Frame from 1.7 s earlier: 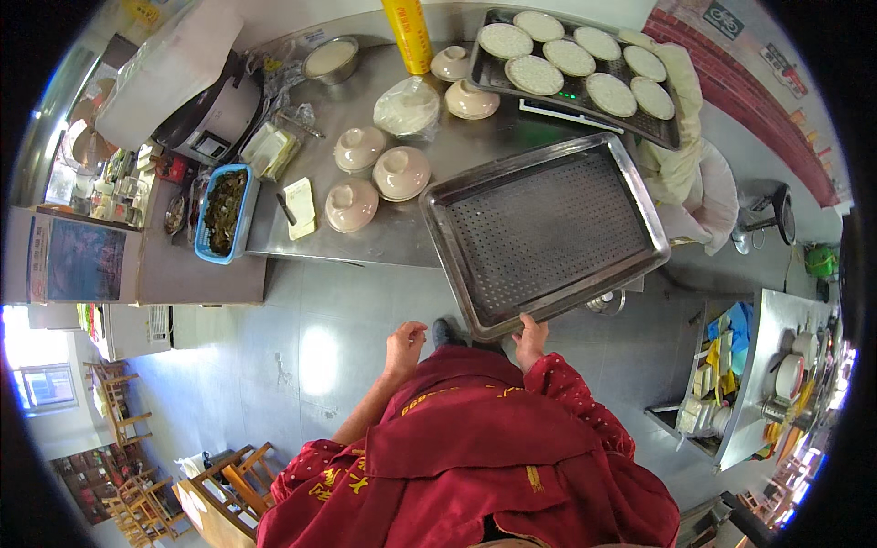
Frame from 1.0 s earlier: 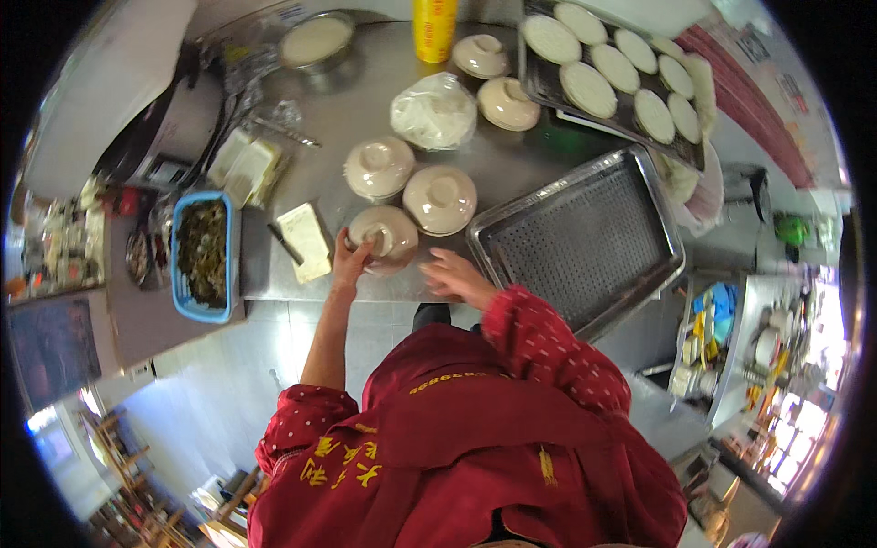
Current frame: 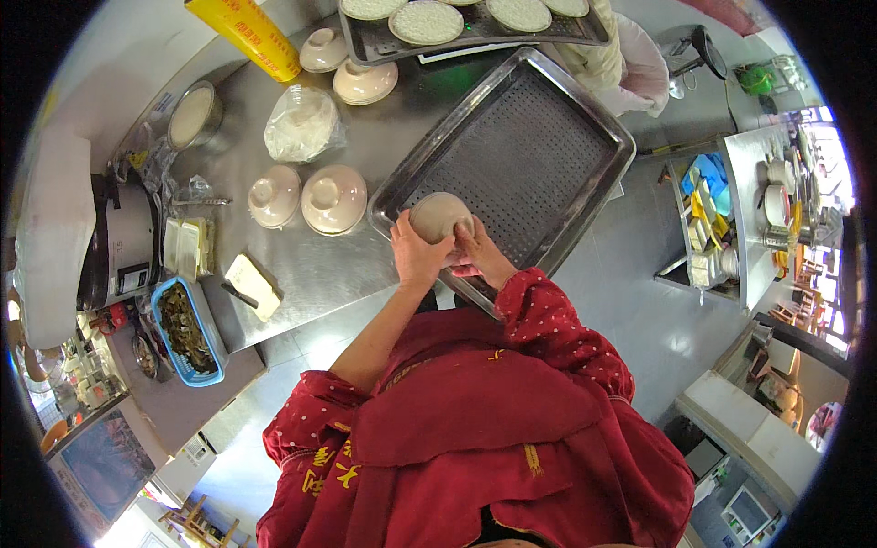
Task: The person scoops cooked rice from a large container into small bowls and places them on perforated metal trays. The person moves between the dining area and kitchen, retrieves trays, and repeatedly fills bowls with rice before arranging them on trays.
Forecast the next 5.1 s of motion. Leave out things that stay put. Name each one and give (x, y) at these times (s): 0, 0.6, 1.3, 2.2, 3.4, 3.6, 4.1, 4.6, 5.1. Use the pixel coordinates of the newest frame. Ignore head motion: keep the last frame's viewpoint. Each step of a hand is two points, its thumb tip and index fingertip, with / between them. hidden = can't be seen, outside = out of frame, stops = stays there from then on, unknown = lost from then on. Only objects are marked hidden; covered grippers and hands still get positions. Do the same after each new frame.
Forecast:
perforated metal tray: (507, 171) (507, 171) (507, 171) (507, 171) (507, 171) (507, 171) (507, 171) (507, 171) (500, 194)
small beige rice bowl: (437, 219) (440, 226) (440, 220) (444, 218) (453, 216) (433, 212) (430, 211) (360, 154) (360, 154)
small beige rice bowl: (462, 236) (464, 229) (464, 223) (471, 223) (478, 223) (469, 227) (463, 153) (430, 121) (430, 121)
left hand: (449, 240)/(407, 212) (435, 255)/(429, 214) (445, 257)/(431, 210) (447, 250)/(429, 210) (453, 248)/(438, 210) (436, 239)/(419, 203) (413, 234)/(413, 220) (352, 239)/(340, 237) (332, 190)/(324, 203)
right hand: (462, 224)/(461, 220) (473, 221)/(461, 221) (458, 233)/(467, 210) (465, 233)/(477, 216) (467, 237)/(479, 213) (480, 241)/(483, 215) (474, 182)/(475, 166) (568, 242)/(579, 243) (535, 276)/(534, 283)

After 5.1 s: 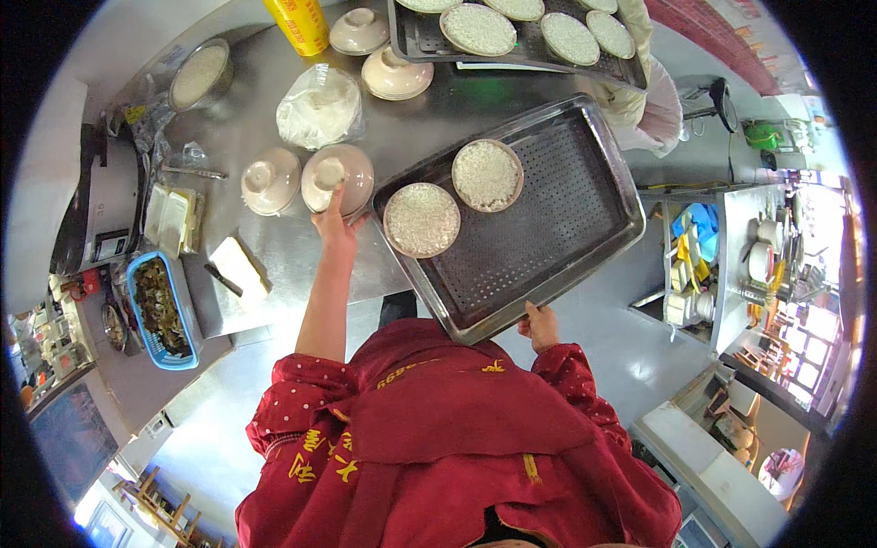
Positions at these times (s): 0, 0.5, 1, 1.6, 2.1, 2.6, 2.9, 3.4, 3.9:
perforated metal tray: (511, 219) (511, 210) (492, 180) stops
small beige rice bowl: (337, 179) (334, 198) (326, 268) (311, 269) (425, 244) (440, 248) (431, 240) (441, 239) (444, 240)
small beige rice bowl: hidden hidden hidden (316, 299) (398, 251) (410, 255) (408, 249) (417, 248) (418, 247)
left hand: (342, 187)/(327, 196) (332, 204)/(316, 216) (318, 283)/(312, 274) (307, 288)/(302, 276) (413, 275)/(378, 236) (440, 272)/(399, 236) (442, 271)/(396, 231) (445, 273)/(404, 230) (443, 278)/(403, 230)
right hand: (528, 302)/(525, 308) (545, 287)/(544, 290) (436, 304)/(438, 307) (320, 284)/(330, 236) (439, 221)/(418, 226) (442, 234)/(437, 225) (432, 249)/(433, 218) (444, 250)/(434, 216) (438, 255)/(437, 211)

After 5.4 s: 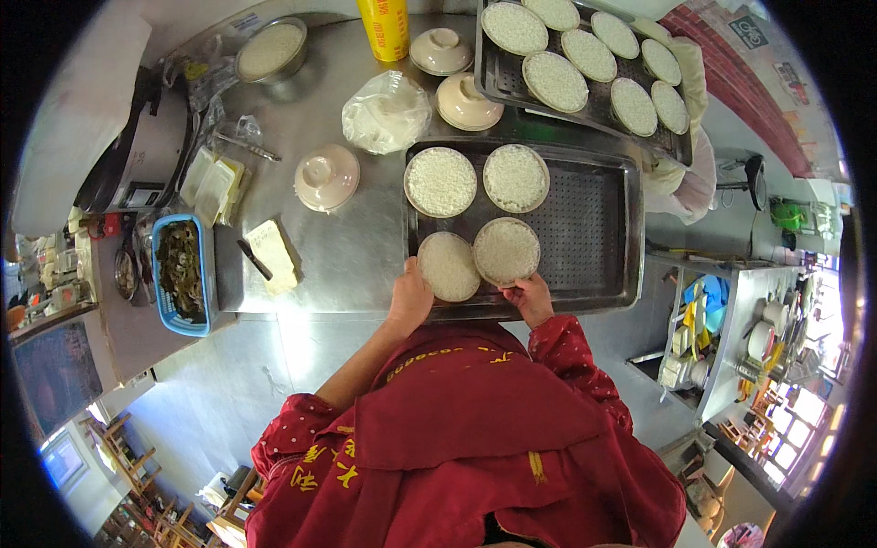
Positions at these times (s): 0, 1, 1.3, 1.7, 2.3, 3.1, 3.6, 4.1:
small beige rice bowl: (326, 177) (327, 176) (341, 207) (534, 257) (585, 264) (602, 269) (607, 269) (611, 266)
small beige rice bowl: hidden hidden (319, 235) (497, 256) (550, 260) (565, 267) (561, 267) (570, 265)
left hand: (420, 281)/(411, 257) (308, 169)/(318, 163) (315, 226)/(316, 209) (523, 297)/(500, 223) (573, 285)/(543, 242) (582, 299)/(555, 243) (572, 292)/(545, 240) (583, 294)/(557, 244)
right hand: (516, 278)/(512, 267) (338, 177)/(368, 166) (362, 200)/(368, 188) (551, 254)/(524, 249) (587, 260)/(581, 248) (587, 277)/(588, 249) (601, 269)/(597, 248) (587, 278)/(591, 243)

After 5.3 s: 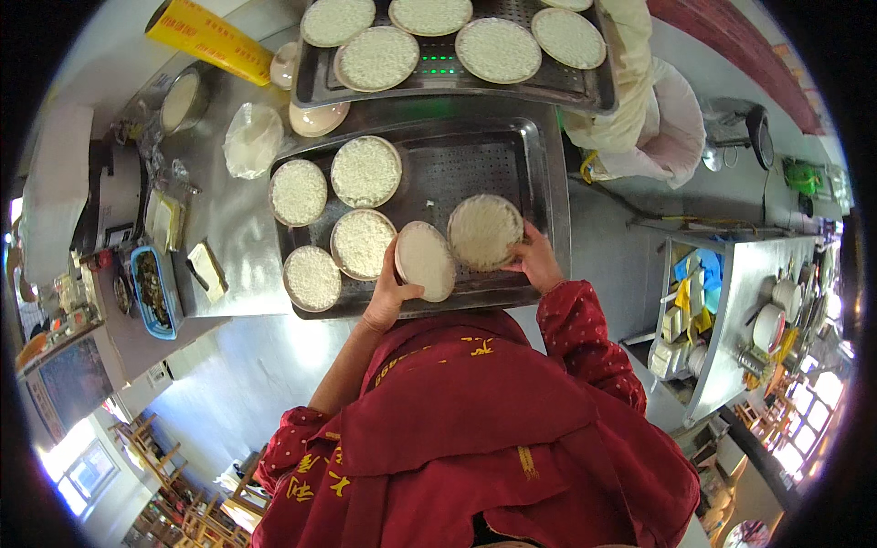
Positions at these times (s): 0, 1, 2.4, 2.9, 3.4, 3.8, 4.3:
small beige rice bowl: (485, 232) (419, 176) stops
small beige rice bowl: (425, 260) (438, 273) hidden hidden (435, 287) stops
white bowl with a lump of rice: (254, 141) (254, 141) (254, 141) (254, 141) (245, 185) (236, 223) (242, 258)
clear plastic cover: (254, 137) (254, 137) (224, 179) (191, 159) (194, 157) (171, 159) (179, 156)
left hand: (422, 292)/(405, 234) (401, 291)/(404, 285) (212, 191)/(214, 186) (222, 187)/(210, 188) (245, 209)/(248, 191) (243, 252)/(239, 230) (246, 289)/(245, 257)
right hand: (508, 244)/(506, 217) (487, 243)/(488, 237) (241, 143)/(244, 144) (204, 116)/(205, 114) (197, 120)/(200, 116) (160, 132)/(163, 125) (346, 109)/(350, 96)

